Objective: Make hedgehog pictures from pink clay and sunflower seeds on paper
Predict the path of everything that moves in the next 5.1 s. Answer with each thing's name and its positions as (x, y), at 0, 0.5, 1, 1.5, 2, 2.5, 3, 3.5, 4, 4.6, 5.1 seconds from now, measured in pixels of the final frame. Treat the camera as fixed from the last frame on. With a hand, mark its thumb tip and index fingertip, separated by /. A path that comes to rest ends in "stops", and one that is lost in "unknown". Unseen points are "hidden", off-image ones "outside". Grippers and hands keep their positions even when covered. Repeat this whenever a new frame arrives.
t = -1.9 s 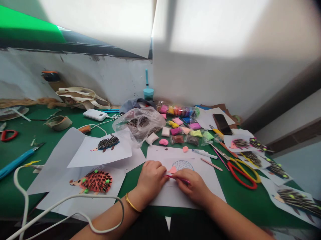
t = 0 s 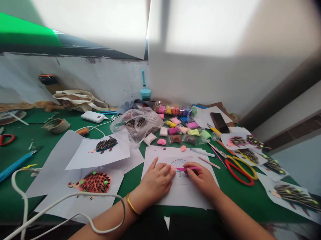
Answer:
pink sculpting tool: (188, 169) (189, 169) (189, 168) (189, 168) (189, 168) (189, 168) (189, 168) (189, 168) (189, 168) (189, 166) (188, 177)
left hand: (171, 182)/(177, 172) (171, 183)/(177, 172) (172, 185)/(177, 171) (173, 185)/(176, 169) (172, 185)/(175, 168) (173, 183)/(175, 168) (174, 180)/(176, 167) (173, 178)/(175, 167) (172, 176)/(174, 163) (170, 178)/(174, 167) (175, 187)/(180, 172)
right hand: (187, 168)/(184, 167) (188, 168)/(184, 166) (188, 168)/(184, 165) (188, 167)/(184, 165) (188, 167)/(184, 165) (188, 167)/(184, 165) (188, 167)/(184, 165) (188, 167)/(184, 165) (188, 167)/(184, 165) (188, 166)/(185, 164) (187, 176)/(184, 177)

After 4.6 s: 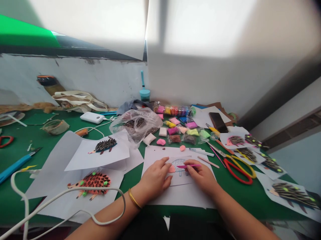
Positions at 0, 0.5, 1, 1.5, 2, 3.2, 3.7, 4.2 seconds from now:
pink sculpting tool: (189, 166) (187, 176) (186, 183) (187, 183) (190, 177) stops
left hand: (169, 177)/(173, 166) (175, 187)/(179, 172) (175, 187)/(179, 173) (175, 187)/(179, 173) (176, 187)/(180, 173) (167, 180)/(176, 176) (168, 181)/(177, 173) (171, 182)/(178, 171)
right hand: (188, 165)/(184, 164) (186, 176)/(183, 177) (185, 181)/(179, 182) (187, 183)/(184, 183) (188, 176)/(184, 171) (187, 176)/(183, 174) stops

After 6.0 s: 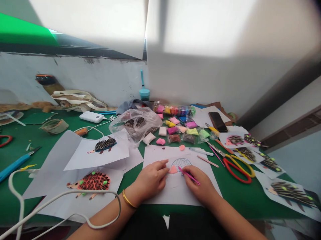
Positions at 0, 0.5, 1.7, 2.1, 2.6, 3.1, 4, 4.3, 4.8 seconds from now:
pink sculpting tool: (189, 175) (189, 176) (190, 173) (190, 173) (190, 173) (190, 173) (196, 151) (189, 145) (187, 156)
small peach-pink clay lump: (182, 148) (182, 148) (182, 148) (182, 148) (182, 148) (182, 148) (182, 148) (181, 147) (175, 151)
left hand: (163, 177)/(171, 172) (163, 178)/(170, 174) (169, 182)/(177, 174) (172, 182)/(179, 174) (167, 174)/(176, 167) (166, 181)/(172, 180) (168, 161)/(174, 156) (170, 153)/(175, 147) (177, 151)/(174, 150)
right hand: (186, 175)/(182, 172) (186, 175)/(182, 173) (187, 172)/(183, 169) (187, 172)/(183, 170) (187, 172)/(183, 170) (187, 172)/(183, 170) (192, 150)/(187, 148) (182, 146)/(184, 147) (178, 154)/(177, 155)

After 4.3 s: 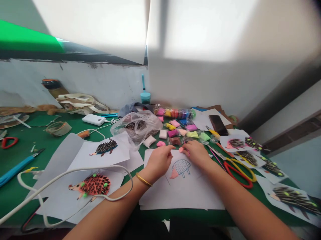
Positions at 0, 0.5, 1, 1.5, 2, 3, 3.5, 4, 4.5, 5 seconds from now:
pink sculpting tool: (190, 148) (187, 159) (179, 158) (178, 165) (181, 160) (199, 182) (199, 197) (197, 197) stops
small peach-pink clay lump: (181, 150) (175, 154) (168, 155) (167, 165) (171, 156) hidden hidden hidden hidden hidden
left hand: (170, 156)/(176, 150) (178, 154)/(174, 153) (172, 157)/(168, 158) (164, 169)/(163, 169) (170, 156)/(172, 160) (174, 191)/(173, 190) (176, 192)/(177, 192) stops
right hand: (183, 149)/(184, 150) (178, 158)/(177, 158) (172, 158)/(169, 156) (171, 164)/(170, 165) (179, 156)/(175, 158) (195, 182)/(188, 176) (195, 194)/(190, 194) (193, 195)/(188, 195) stops

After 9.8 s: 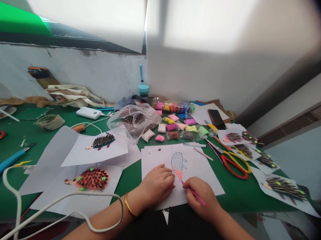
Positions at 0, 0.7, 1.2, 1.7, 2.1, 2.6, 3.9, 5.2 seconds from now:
pink sculpting tool: (193, 192) (197, 173) (192, 182) (195, 172) (192, 152) (191, 154) (188, 148) hidden
small hedgehog drawing with pink clay head: (179, 166) (179, 167) (172, 168) stops
left hand: (174, 186)/(175, 184) (170, 183)/(172, 182) (159, 152)/(162, 150) (164, 151)/(163, 152) (172, 150)/(172, 149) (174, 151)/(172, 152) (157, 162)/(158, 164) (161, 151)/(163, 155)
right hand: (190, 189)/(185, 190) (194, 173)/(188, 166) (190, 181)/(183, 173) (193, 173)/(187, 164) (189, 151)/(185, 147) (188, 152)/(184, 149) (192, 148)/(191, 151) (182, 151)/(177, 147)

